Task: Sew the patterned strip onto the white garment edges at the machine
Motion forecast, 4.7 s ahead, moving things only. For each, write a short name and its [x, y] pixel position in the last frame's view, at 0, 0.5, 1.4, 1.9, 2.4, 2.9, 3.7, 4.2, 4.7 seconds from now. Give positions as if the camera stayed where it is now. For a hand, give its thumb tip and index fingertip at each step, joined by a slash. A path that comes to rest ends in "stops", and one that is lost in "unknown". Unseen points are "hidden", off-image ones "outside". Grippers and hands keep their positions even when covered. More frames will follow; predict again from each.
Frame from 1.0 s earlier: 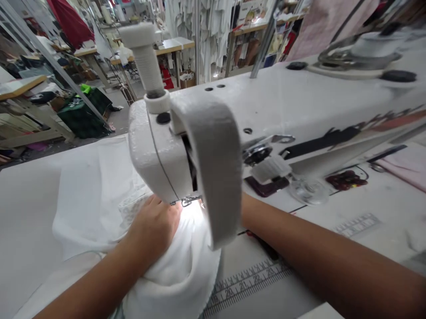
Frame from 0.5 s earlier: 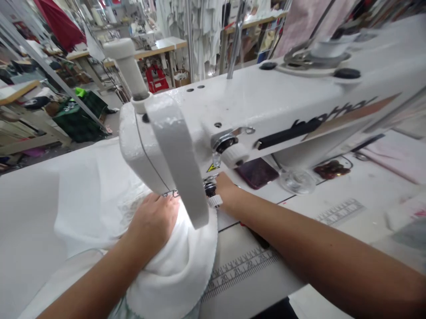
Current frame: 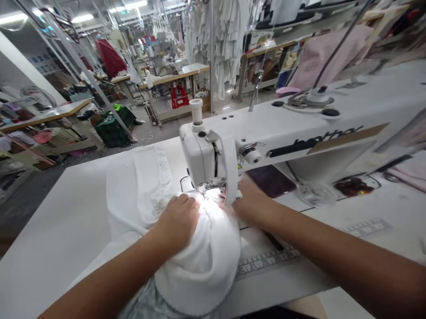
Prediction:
white garment with patterned trim: [163, 230] [153, 262] [150, 266] [151, 267] [150, 264] [149, 265] [148, 259] [148, 263] [147, 263]
red thread snips: hidden [268, 209] [268, 209] [268, 209] [268, 209] [268, 209] [269, 207] [223, 243] [222, 243]
left hand: [196, 213]/[201, 210] [199, 235]/[206, 241] [190, 224]/[193, 219] [193, 228]/[192, 219] [193, 234]/[192, 218] [195, 236]/[195, 219] [192, 228]/[188, 213] stops
right hand: [223, 205]/[228, 211] [213, 258]/[204, 260] outside/[179, 288] [207, 246]/[199, 241] [217, 231]/[218, 241] [208, 236]/[210, 244] [273, 209]/[262, 201] [215, 243]/[209, 235] [214, 242]/[211, 239]

